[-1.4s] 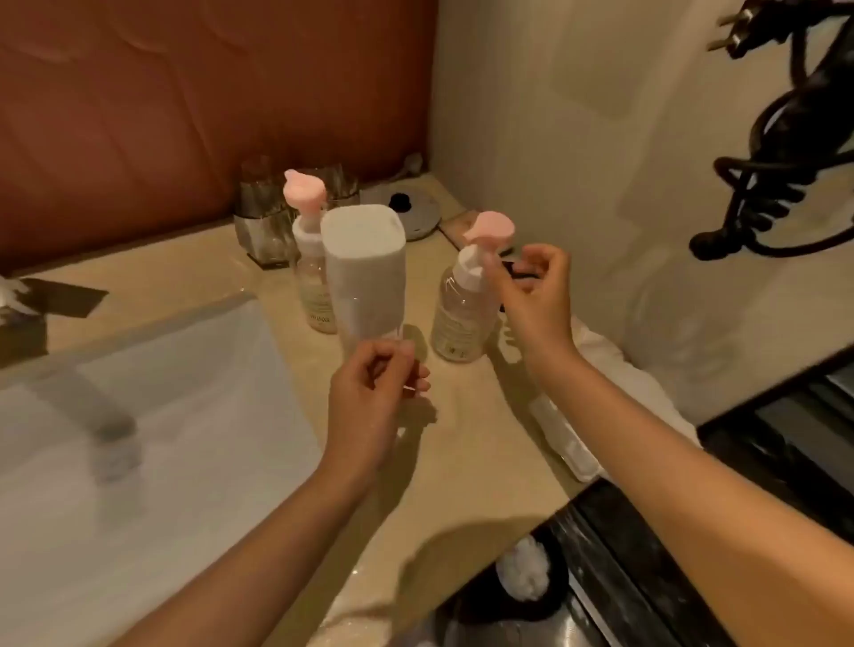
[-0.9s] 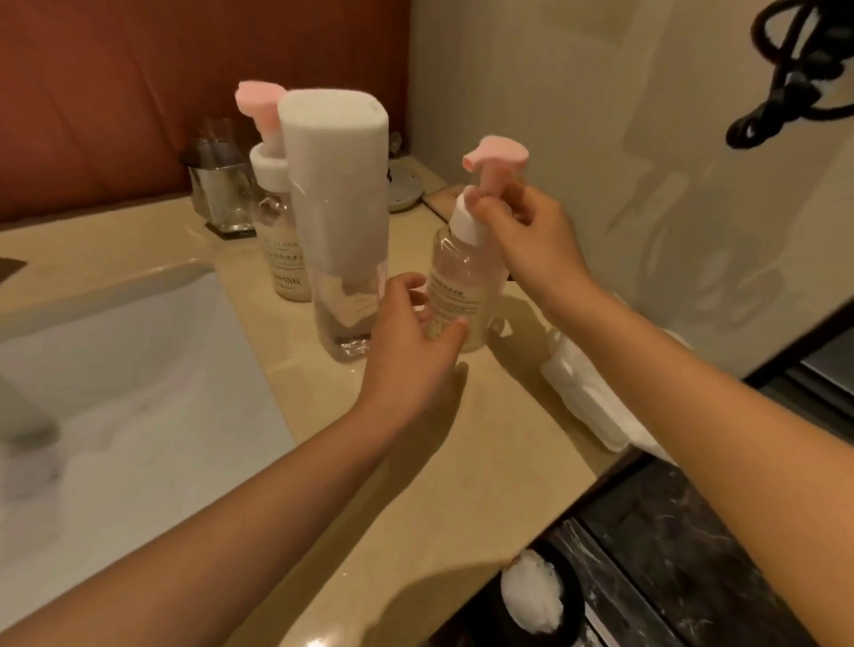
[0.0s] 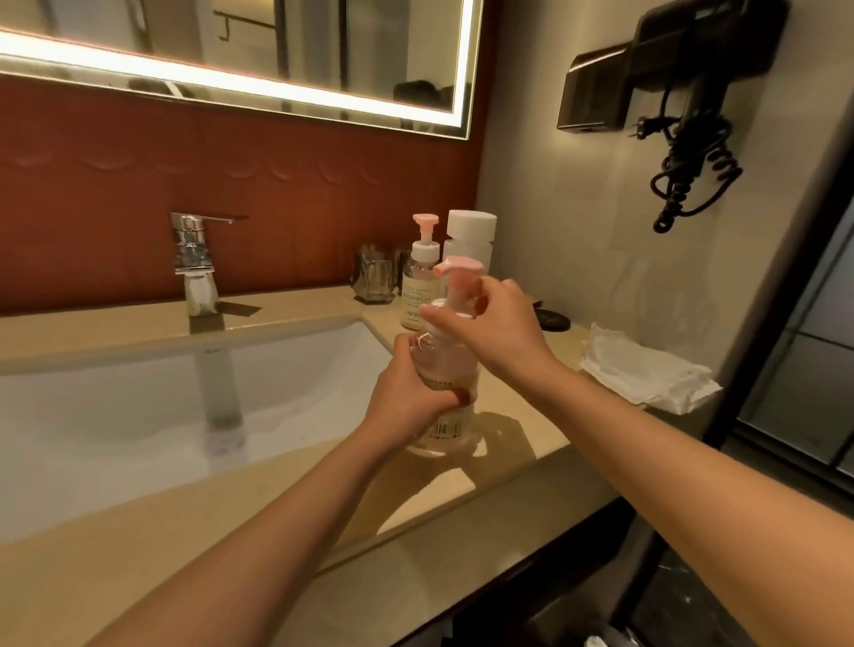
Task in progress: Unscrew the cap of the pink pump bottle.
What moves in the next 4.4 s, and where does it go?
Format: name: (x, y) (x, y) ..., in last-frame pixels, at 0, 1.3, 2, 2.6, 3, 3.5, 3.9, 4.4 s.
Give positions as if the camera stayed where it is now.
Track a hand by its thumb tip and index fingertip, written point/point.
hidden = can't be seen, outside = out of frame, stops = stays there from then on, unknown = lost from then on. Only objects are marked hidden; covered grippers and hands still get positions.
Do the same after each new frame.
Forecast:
right hand: (419, 299)/(450, 285) (427, 310)/(459, 288) (443, 296)/(472, 270) (426, 292)/(465, 280) (432, 304)/(448, 290) (435, 313)/(457, 276) (439, 314)/(463, 272) (432, 319)/(460, 272)

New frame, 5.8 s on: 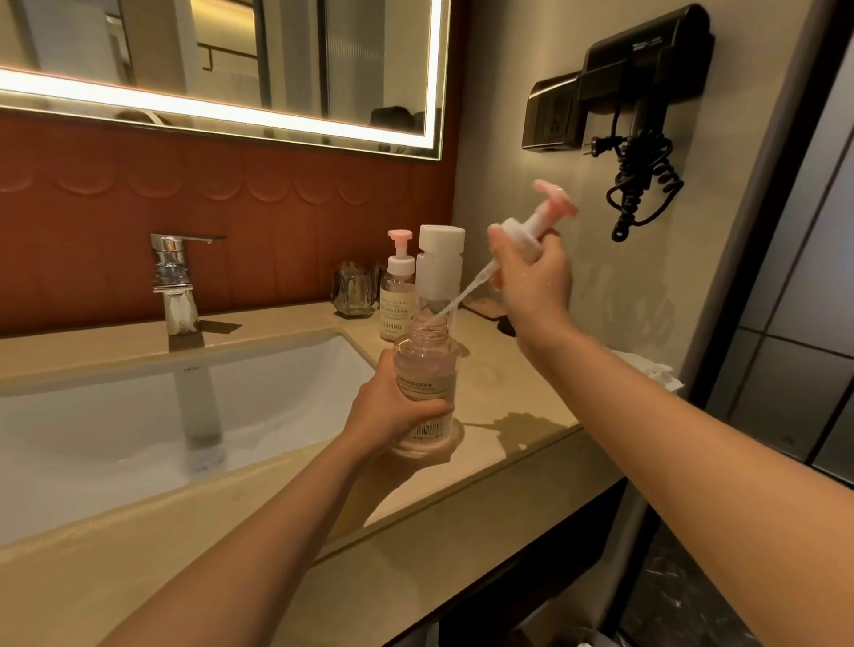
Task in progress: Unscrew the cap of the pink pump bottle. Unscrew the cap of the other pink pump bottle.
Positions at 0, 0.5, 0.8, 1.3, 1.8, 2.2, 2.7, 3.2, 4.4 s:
clear pink bottle: (426, 388) (475, 350) (489, 340) (491, 330) stops
pink pump cap: (530, 228) (549, 334) (522, 363) (530, 359) stops
clear pink bottle: (398, 308) (398, 308) (398, 308) (398, 308) (398, 308) (399, 306) (394, 322) (424, 371) (435, 394)
pink pump cap: (400, 252) (400, 252) (400, 252) (400, 252) (400, 252) (400, 252) (400, 252) (426, 285) (443, 292)
left hand: (451, 404)/(417, 353) (511, 371)/(464, 333) (503, 373)/(464, 324) (398, 348)/(376, 312) (389, 320)/(366, 291) (411, 312)/(376, 279) (412, 320)/(388, 291) (442, 371)/(418, 323) (462, 396)/(426, 339)
right hand: (498, 226)/(516, 225) (527, 336)/(535, 343) (518, 365)/(532, 359) (455, 331)/(456, 324) (404, 325)/(414, 308) (426, 322)/(438, 307) (424, 322)/(429, 306) (410, 288)/(440, 275) (413, 307)/(451, 284)

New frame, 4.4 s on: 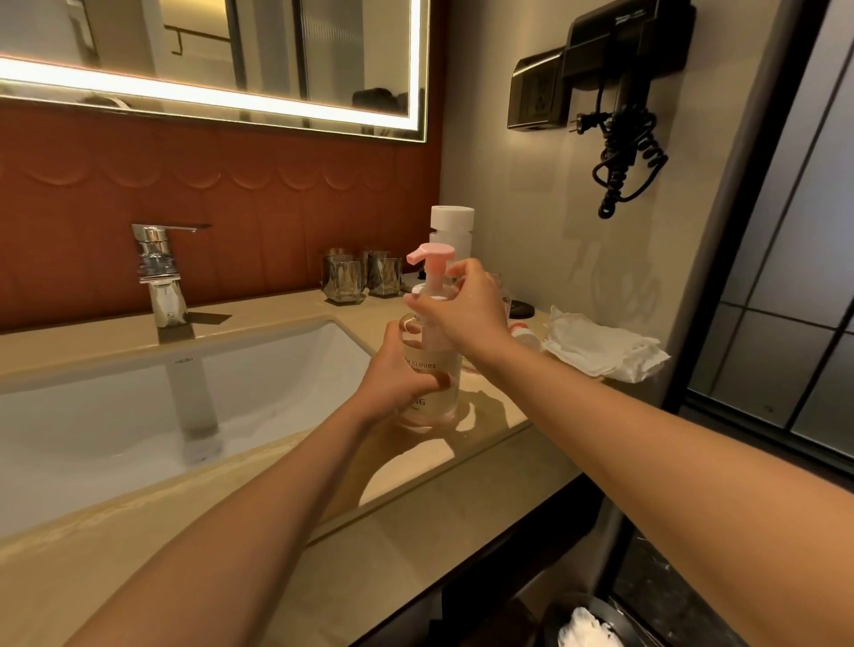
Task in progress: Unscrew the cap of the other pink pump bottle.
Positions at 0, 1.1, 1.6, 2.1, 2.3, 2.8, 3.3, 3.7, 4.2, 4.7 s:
right hand: (407, 287)/(444, 263) (428, 279)/(437, 271) (427, 277)/(450, 253) (429, 273)/(458, 253) (407, 283)/(443, 261) (408, 290)/(446, 270) (412, 290)/(445, 262) (406, 281)/(446, 264) (406, 290)/(448, 268) (406, 294)/(443, 262)

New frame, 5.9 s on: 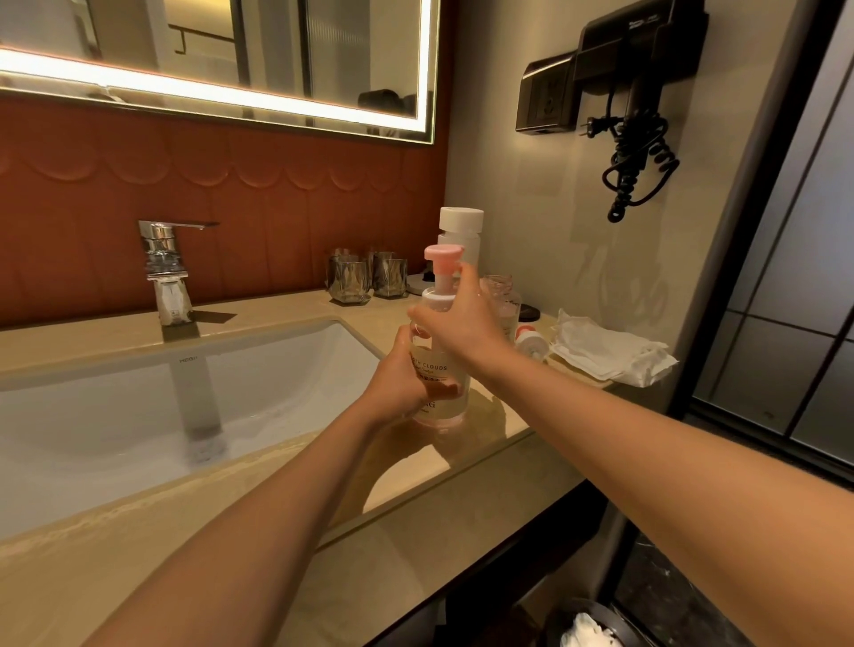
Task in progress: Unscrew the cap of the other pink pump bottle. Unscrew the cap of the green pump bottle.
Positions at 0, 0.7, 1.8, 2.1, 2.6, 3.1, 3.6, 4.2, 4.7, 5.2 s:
clear pink bottle: (440, 375) (440, 375) (456, 356) (460, 347) (458, 331) (451, 335) (451, 335) (451, 335) hidden hidden
pink pump cap: (442, 275) (444, 274) (592, 303) (543, 317) (510, 328) (511, 334) (558, 349) hidden hidden hidden
left hand: (464, 385)/(430, 322) (464, 388)/(429, 323) (484, 376)/(451, 319) (485, 368)/(455, 315) (476, 348)/(454, 306) (461, 339)/(417, 295) (345, 314)/(309, 287) outside unknown
right hand: (410, 304)/(447, 263) (421, 295)/(454, 261) (571, 292)/(578, 304) (526, 313)/(526, 325) (506, 329)/(512, 327) (516, 321)/(514, 318) (440, 301)/(434, 310) outside outside unknown

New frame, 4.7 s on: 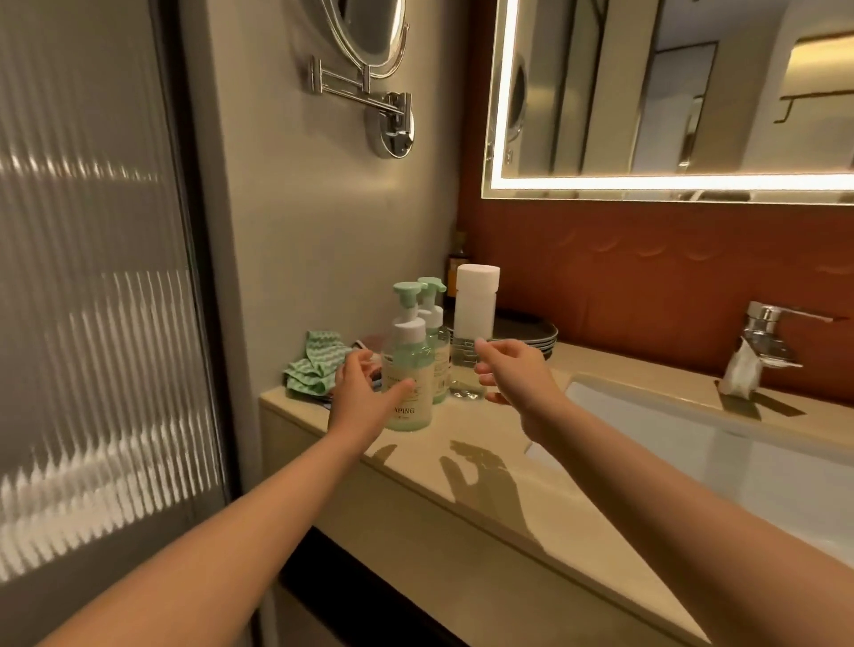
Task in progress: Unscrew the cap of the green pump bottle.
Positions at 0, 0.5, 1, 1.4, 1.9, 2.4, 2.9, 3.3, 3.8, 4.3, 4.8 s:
clear green bottle: (408, 386) (414, 386) (418, 389) (418, 392) (420, 392) (422, 392) (423, 392) (424, 392) (425, 391) stops
left hand: (413, 378)/(376, 350) (432, 381)/(395, 344) (435, 386)/(391, 344) (434, 391)/(402, 356) (437, 393)/(410, 360) stops
right hand: (477, 337)/(476, 349) (388, 315)/(417, 306) (385, 316)/(419, 305) (388, 316)/(420, 295) (388, 314)/(420, 306) (390, 322)/(425, 300) (397, 325)/(427, 305) (392, 325)/(425, 309) (393, 323)/(422, 312) (397, 328)/(420, 317) (399, 329)/(419, 318)

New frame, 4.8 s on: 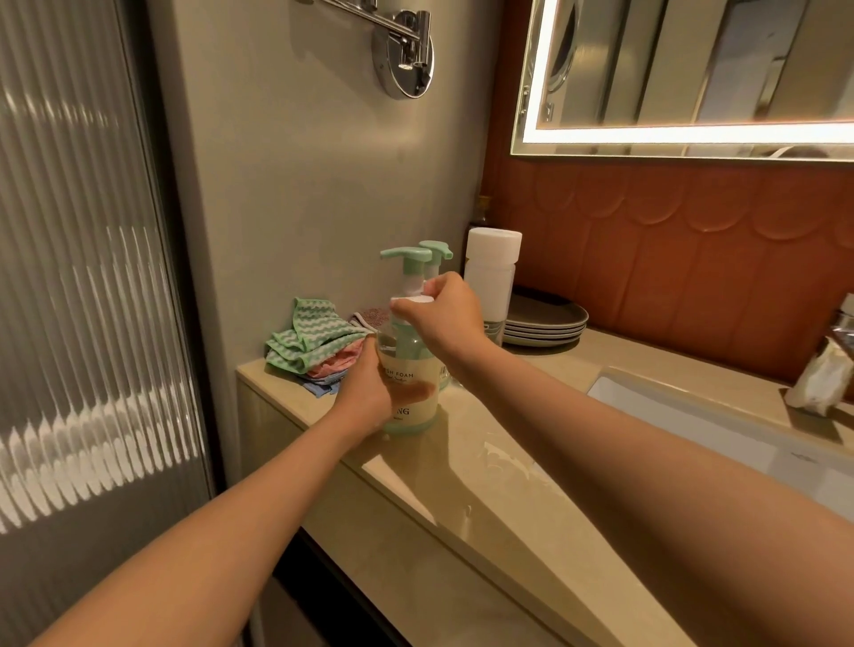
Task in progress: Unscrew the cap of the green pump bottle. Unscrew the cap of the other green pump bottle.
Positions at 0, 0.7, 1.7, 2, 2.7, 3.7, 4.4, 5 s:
clear green bottle: (408, 383) (411, 378) (511, 354) (496, 374) stops
green pump cap: (412, 277) (426, 272) (545, 365) (532, 369) (516, 376) hidden hidden hidden
clear green bottle: (443, 375) (443, 375) (443, 375) (443, 375) (425, 347) (447, 402) stops
green pump cap: (436, 256) (436, 256) (436, 256) (436, 256) (434, 272) (456, 299) stops
left hand: (434, 382)/(403, 341) (439, 389)/(402, 344) (494, 406)/(459, 352) (448, 396)/(444, 364) (443, 370)/(408, 313) (469, 440)/(439, 366) stops
right hand: (388, 301)/(414, 290) (394, 285)/(413, 271) (522, 354)/(543, 371) (514, 364)/(533, 374) (517, 376)/(528, 386) (428, 312)/(459, 299) (429, 325)/(445, 308) (426, 318)/(447, 297)

